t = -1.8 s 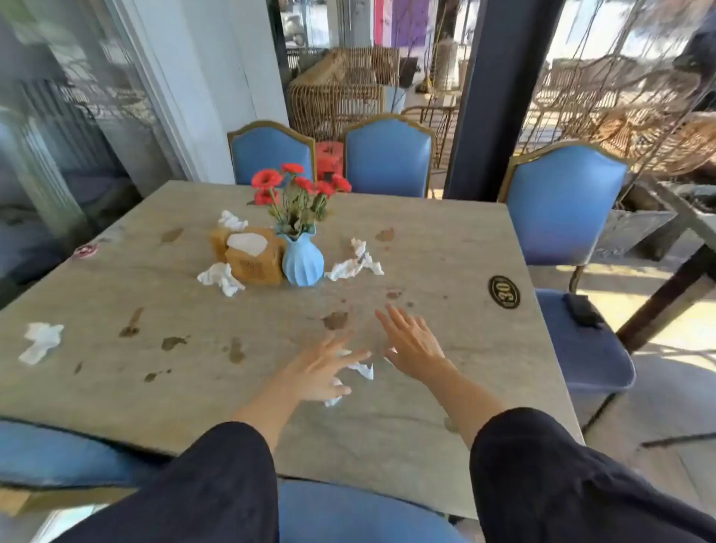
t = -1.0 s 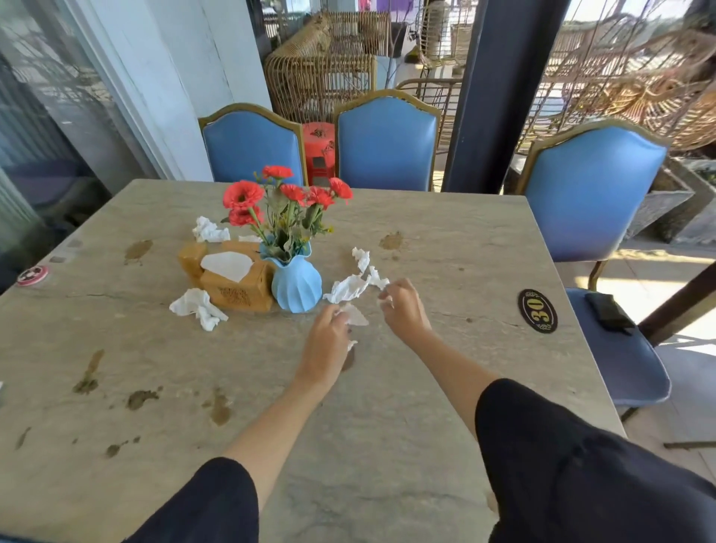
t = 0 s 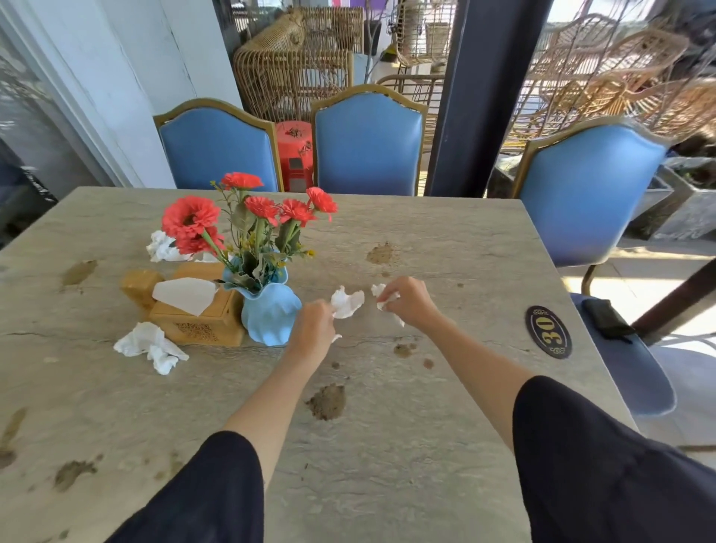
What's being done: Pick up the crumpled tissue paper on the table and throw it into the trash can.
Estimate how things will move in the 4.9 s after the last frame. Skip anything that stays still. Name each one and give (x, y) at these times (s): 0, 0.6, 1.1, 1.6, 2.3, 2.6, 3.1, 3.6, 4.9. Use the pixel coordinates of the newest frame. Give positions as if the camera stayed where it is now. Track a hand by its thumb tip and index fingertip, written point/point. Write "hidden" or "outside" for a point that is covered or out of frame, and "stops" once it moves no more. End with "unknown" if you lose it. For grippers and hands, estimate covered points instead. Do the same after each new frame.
crumpled white tissue: (346, 302) (522, 339) hidden hidden (571, 506) hidden hidden hidden hidden
crumpled white tissue: (385, 299) (550, 346) outside (682, 460) (578, 499) hidden hidden hidden hidden
left hand: (323, 316)/(330, 313) (490, 366)/(503, 353) unknown
right hand: (383, 306)/(381, 302) (567, 378)/(558, 373) outside (695, 486)/(687, 493) (594, 518)/(575, 494) (651, 518)/(638, 477) outside outside/(519, 509) (36, 416)/(42, 376)

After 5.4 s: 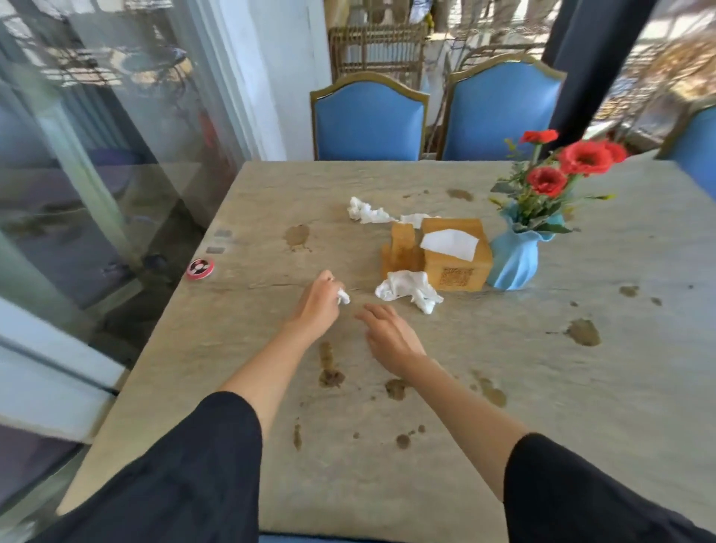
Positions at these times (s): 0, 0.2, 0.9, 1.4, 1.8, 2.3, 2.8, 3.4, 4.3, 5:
crumpled white tissue: (341, 297) (379, 279) (362, 249) (377, 206) hidden hidden hidden hidden hidden hidden
crumpled white tissue: (409, 289) (409, 289) (384, 285) (395, 183) hidden hidden hidden hidden hidden hidden
crumpled white tissue: (368, 212) (368, 212) (368, 212) (376, 215) (382, 218) (381, 219) (349, 195) (527, 225) hidden hidden
crumpled white tissue: (416, 219) (416, 219) (416, 219) (416, 219) (413, 217) (406, 222) (394, 189) (583, 249) outside outside
left hand: (330, 300)/(342, 300) (371, 276)/(380, 274) (346, 248)/(358, 229) (361, 201)/(365, 196) (375, 220)/(377, 211) (375, 221)/(371, 231) (356, 198)/(350, 191) (520, 235)/(538, 210) outside outside
right hand: (372, 333)/(356, 312) (420, 314)/(395, 284) (418, 314)/(398, 294) (417, 188)/(404, 178) (412, 213)/(406, 208) (414, 222)/(407, 220) (396, 183)/(394, 181) (590, 248)/(571, 241) outside outside

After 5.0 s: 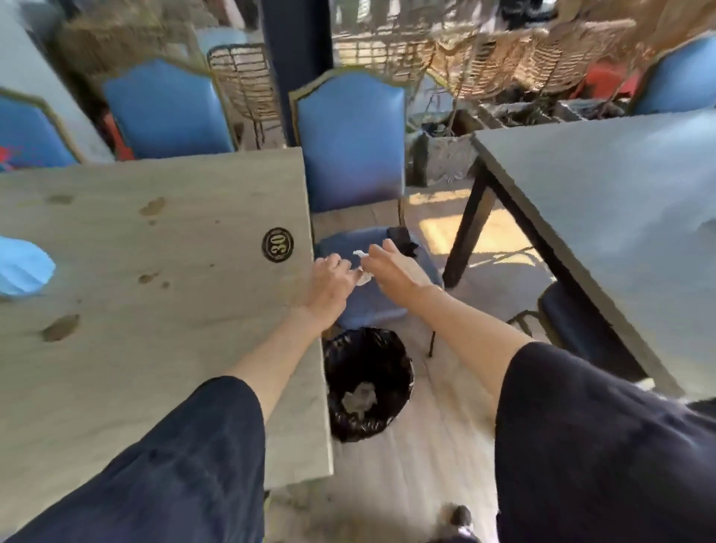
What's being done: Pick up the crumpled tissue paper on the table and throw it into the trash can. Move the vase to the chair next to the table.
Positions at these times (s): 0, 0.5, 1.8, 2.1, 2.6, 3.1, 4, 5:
crumpled white tissue: (362, 269) (379, 339) hidden hidden hidden hidden hidden hidden
blue vase with red flowers: (22, 268) (22, 268) (22, 268) (22, 268) (22, 268) (22, 268) (2, 259) (250, 183)
left hand: (330, 296)/(348, 282) (367, 356)/(371, 341) (359, 291)/(342, 252) (262, 274)/(235, 227) (66, 335)/outside outside (6, 283)/outside (260, 207)/(234, 184)
right hand: (384, 273)/(364, 260) (399, 338)/(389, 337) (365, 280)/(357, 244) (280, 275)/(269, 225) (120, 304)/(93, 243) (1, 308)/outside outside (227, 165)/(255, 160)

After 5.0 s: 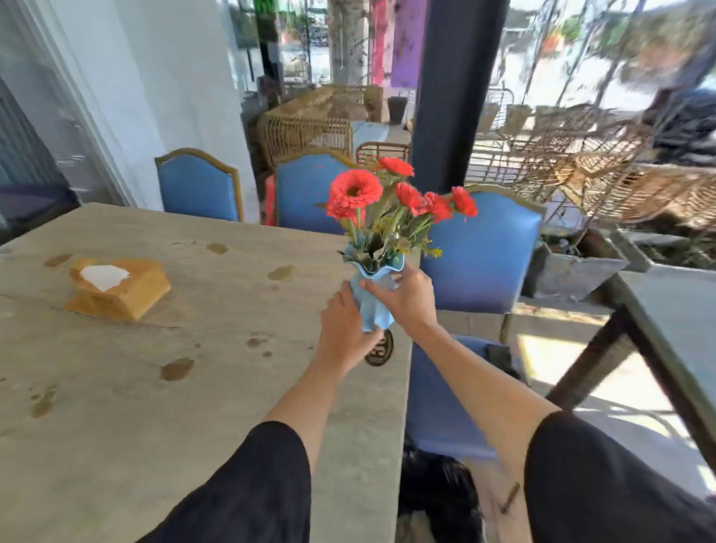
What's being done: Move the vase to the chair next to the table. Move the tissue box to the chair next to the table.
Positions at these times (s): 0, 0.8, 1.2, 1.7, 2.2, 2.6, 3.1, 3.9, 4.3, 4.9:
blue vase with red flowers: (375, 298) (475, 322) (461, 336) (447, 338) (442, 338) (442, 337) stops
left hand: (375, 321)/(357, 291) (467, 342)/(453, 305) (459, 353)/(438, 327) (460, 390)/(432, 358) (460, 390)/(432, 358) (459, 389)/(434, 357) (451, 375)/(436, 344) (368, 341)/(361, 298) (210, 377)/(198, 323) (68, 346)/(42, 288)
right hand: (361, 281)/(385, 278) (471, 305)/(479, 306) (455, 327)/(465, 324) (440, 330)/(449, 326) (435, 330)/(448, 322) (434, 330)/(448, 320) (446, 341)/(456, 329) (387, 323)/(404, 282) (238, 355)/(260, 301) (125, 324)/(160, 274)

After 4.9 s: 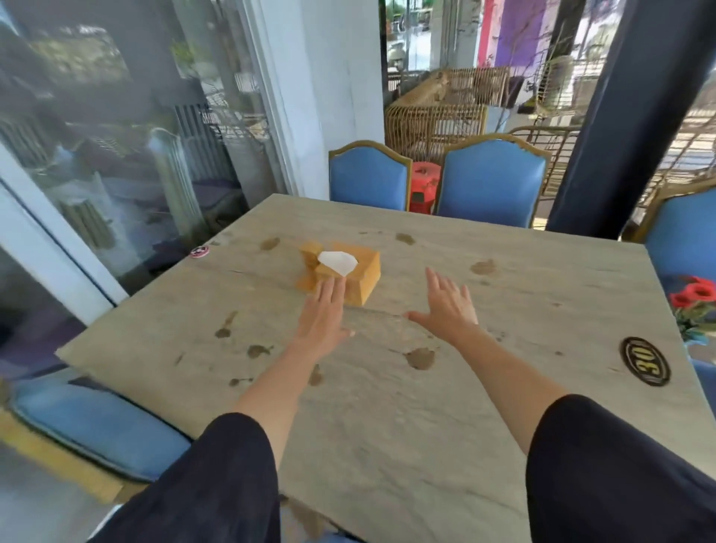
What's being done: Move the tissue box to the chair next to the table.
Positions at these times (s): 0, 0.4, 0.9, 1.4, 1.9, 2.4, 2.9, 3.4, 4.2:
wooden tissue box: (341, 272) (341, 272) (338, 271) (341, 273) (340, 273) (338, 270) (342, 268) (351, 271) (559, 341)
left hand: (356, 327)/(338, 271) (307, 300)/(293, 243) (319, 295)/(310, 267) (316, 296)/(317, 269) (315, 297)/(315, 271) (316, 296)/(315, 270) (316, 293)/(322, 267) (321, 297)/(329, 270) (520, 392)/(490, 323)
right hand: (404, 311)/(430, 264) (347, 300)/(373, 248) (350, 292)/(375, 253) (343, 294)/(379, 257) (341, 294)/(372, 257) (347, 265)/(369, 254) (347, 270)/(372, 252) (351, 285)/(383, 254) (584, 391)/(656, 322)

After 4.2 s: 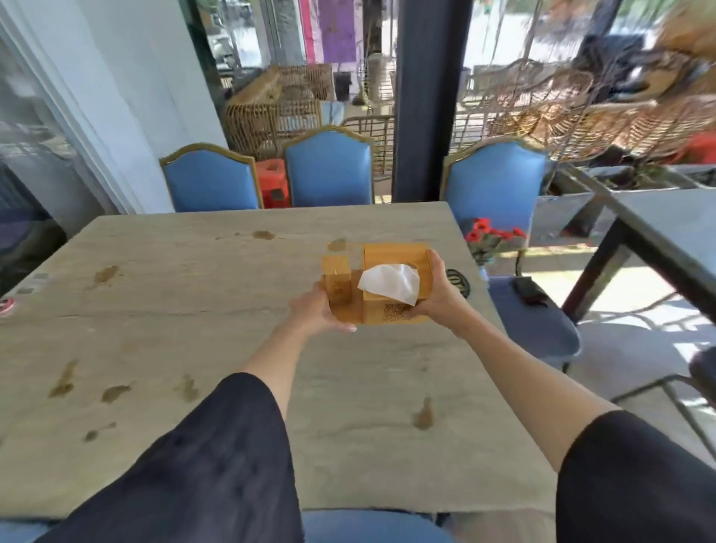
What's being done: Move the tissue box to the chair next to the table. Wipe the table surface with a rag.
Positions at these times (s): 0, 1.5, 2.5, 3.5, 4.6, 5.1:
wooden tissue box: (380, 284) (551, 269) (502, 294) (506, 287) stops
dark gray rag: (529, 291) (529, 291) (529, 291) (527, 282) (553, 289) (561, 302)
left hand: (362, 332)/(333, 287) (540, 301)/(507, 276) (492, 319)/(469, 307) (533, 288)/(515, 277) (556, 271)/(553, 282) (539, 310)/(543, 304)
right hand: (399, 314)/(431, 251) (564, 287)/(581, 246) (511, 309)/(522, 278) (530, 285)/(532, 278) (553, 298)/(551, 295) (563, 282)/(553, 278)

